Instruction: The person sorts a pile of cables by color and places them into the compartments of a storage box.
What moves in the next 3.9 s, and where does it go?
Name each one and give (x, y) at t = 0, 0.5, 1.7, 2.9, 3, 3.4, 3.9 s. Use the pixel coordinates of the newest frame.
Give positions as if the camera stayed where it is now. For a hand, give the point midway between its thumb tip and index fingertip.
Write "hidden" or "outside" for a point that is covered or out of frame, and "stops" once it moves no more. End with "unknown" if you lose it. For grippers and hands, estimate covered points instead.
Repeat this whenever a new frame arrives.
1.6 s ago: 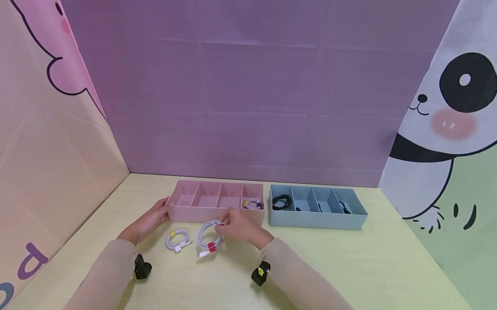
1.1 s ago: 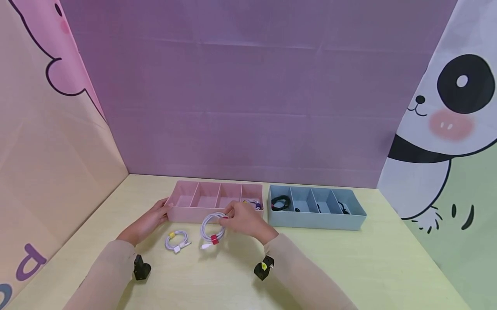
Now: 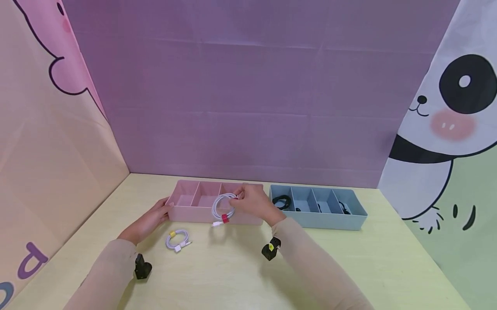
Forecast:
coiled white cable with red tie: (224, 208) (229, 197) (232, 193) (231, 202) stops
right hand: (226, 199) (231, 188) (232, 185) (232, 189) (232, 189) (229, 190) (225, 192)

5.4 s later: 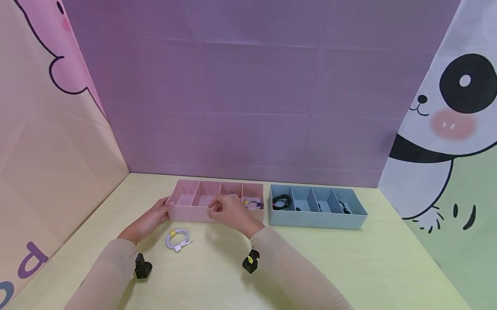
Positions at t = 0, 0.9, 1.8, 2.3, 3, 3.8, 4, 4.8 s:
right hand: (204, 209) (189, 222) (182, 231) (180, 232) (182, 234) (186, 234) (186, 233) (189, 230)

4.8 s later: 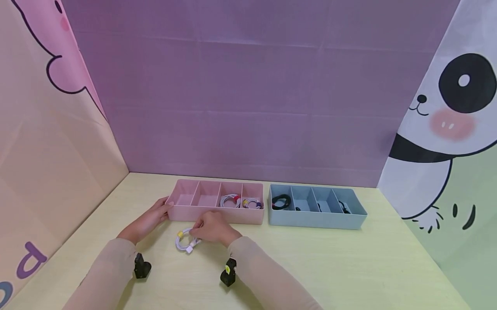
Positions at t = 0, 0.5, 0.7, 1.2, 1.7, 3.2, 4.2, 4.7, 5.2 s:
coiled white cable with yellow tie: (186, 240) (186, 237) (186, 236) (187, 229) (190, 220) (204, 194) (207, 200) (209, 205) (209, 205)
right hand: (188, 231) (189, 226) (189, 226) (189, 220) (192, 211) (203, 190) (206, 189) (207, 191) (209, 192)

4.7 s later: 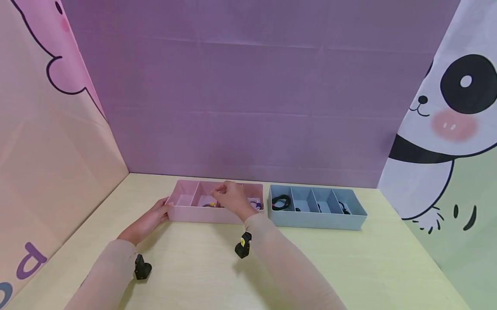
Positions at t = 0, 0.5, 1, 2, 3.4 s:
right hand: (208, 192) (210, 193) (211, 195) (226, 204) (268, 215)

